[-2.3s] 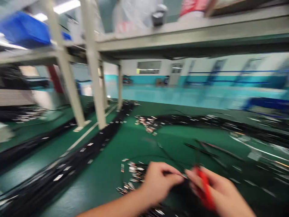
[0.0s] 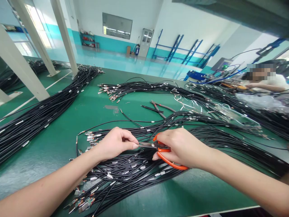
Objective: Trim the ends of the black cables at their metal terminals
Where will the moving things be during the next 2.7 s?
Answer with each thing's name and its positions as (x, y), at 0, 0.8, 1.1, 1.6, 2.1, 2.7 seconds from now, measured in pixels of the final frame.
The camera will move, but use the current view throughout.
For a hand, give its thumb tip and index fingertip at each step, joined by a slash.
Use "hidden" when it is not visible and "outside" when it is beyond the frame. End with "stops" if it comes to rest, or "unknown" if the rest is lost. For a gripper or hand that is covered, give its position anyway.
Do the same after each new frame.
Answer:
orange-handled scissors: (163, 151) (161, 149) (165, 145) (152, 134) (163, 138) (144, 147)
black cable with metal terminal: (136, 145) (136, 146) (138, 143) (135, 129) (112, 145) hidden
left hand: (138, 146)/(139, 147) (137, 147)/(138, 147) (138, 145)/(138, 145) (134, 133)/(134, 131) (118, 138)/(115, 139) (132, 181)/(125, 158)
right hand: (152, 153)/(165, 149) (151, 150)/(165, 147) (147, 143)/(159, 149) (142, 129)/(144, 134) (155, 134)/(152, 136) (144, 146)/(143, 148)

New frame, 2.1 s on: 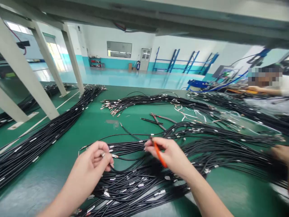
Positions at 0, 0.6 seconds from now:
orange-handled scissors: (158, 152) (140, 162)
left hand: (112, 153)/(110, 154) (128, 200)/(122, 174)
right hand: (149, 148)/(147, 149) (140, 161)/(139, 163)

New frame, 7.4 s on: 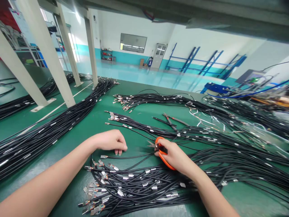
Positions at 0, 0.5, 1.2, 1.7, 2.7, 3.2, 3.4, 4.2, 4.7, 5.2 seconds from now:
orange-handled scissors: (160, 150) (152, 140) (153, 138) (161, 143) (169, 137) (166, 137) (165, 138) (164, 137) (162, 140) (163, 137)
black cable with metal terminal: (108, 157) (140, 164) (140, 131) (144, 133) (155, 137) (153, 137) stops
left hand: (127, 149)/(125, 155) (140, 160)/(135, 164) (139, 123)/(139, 124) unknown
right hand: (157, 152)/(158, 151) (151, 141)/(149, 139) (147, 138)/(152, 136) (156, 141)/(161, 144) (161, 137)/(162, 140) (157, 135)/(158, 138) (156, 136)/(158, 139) (155, 135)/(156, 138) stops

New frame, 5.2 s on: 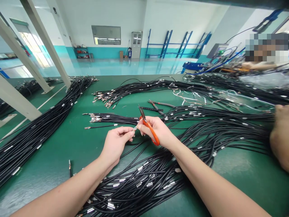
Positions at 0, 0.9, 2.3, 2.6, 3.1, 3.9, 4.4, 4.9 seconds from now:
orange-handled scissors: (147, 127) (147, 128) (144, 139) (147, 138) (141, 131) (156, 122) (148, 130) (149, 125)
black cable with metal terminal: (134, 130) (133, 130) (122, 143) hidden hidden hidden hidden hidden
black cable with metal terminal: hidden hidden hidden hidden (132, 163) (109, 128) (122, 124) (124, 125)
left hand: (137, 131)/(137, 130) (134, 130)/(133, 129) (122, 137)/(128, 133) (132, 159)/(131, 164) (130, 162)/(133, 170) (112, 119)/(113, 120) (125, 123)/(127, 127) (128, 126)/(130, 128)
right hand: (138, 127)/(140, 129) (137, 130)/(140, 133) (138, 138)/(139, 140) (142, 137)/(141, 140) (142, 131)/(139, 131) (142, 122)/(144, 124) (136, 131)/(133, 131) (136, 121)/(136, 124)

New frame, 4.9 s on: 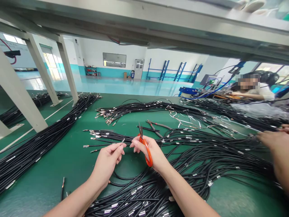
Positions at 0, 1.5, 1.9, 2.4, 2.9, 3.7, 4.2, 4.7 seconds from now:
orange-handled scissors: (144, 146) (143, 149) (142, 149) (142, 149) (141, 153) (132, 150) (140, 145) (139, 147)
black cable with metal terminal: (122, 143) (129, 152) (129, 153) (129, 153) (132, 154) hidden hidden hidden
left hand: (126, 145)/(127, 147) (130, 150)/(128, 160) (130, 151)/(128, 161) (130, 152)/(128, 163) (134, 155)/(137, 154) (149, 203)/(145, 195) (113, 135)/(114, 136) (114, 137)/(114, 139)
right hand: (133, 141)/(133, 144) (131, 148)/(138, 154) (131, 148)/(137, 153) (131, 147)/(137, 152) (131, 149)/(136, 152) (135, 148)/(131, 149) (136, 144)/(136, 145) (133, 149)/(135, 148)

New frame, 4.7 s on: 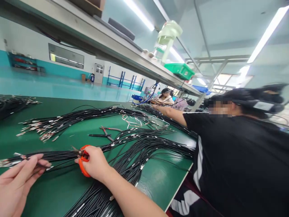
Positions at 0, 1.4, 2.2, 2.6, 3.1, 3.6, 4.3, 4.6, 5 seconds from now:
black cable with metal terminal: (34, 160) (63, 167) (61, 167) (62, 169) (65, 166) (21, 209) outside outside hidden
black cable with metal terminal: hidden hidden hidden hidden hidden hidden (4, 160) (53, 154) (70, 163)
left hand: (42, 158)/(44, 159) (66, 168)/(69, 166) (66, 168)/(69, 165) (66, 169)/(71, 167) (68, 171)/(71, 169) (32, 194)/(37, 177) (21, 150)/(30, 151) (56, 153)/(64, 158) (71, 164)/(74, 167)
right hand: (76, 162)/(79, 160) (75, 161)/(76, 166) (70, 163)/(75, 168) (70, 162)/(75, 167) (73, 153)/(76, 157) (80, 160)/(78, 160) (78, 158)/(79, 160) (74, 153)/(76, 155) (72, 157)/(76, 162)

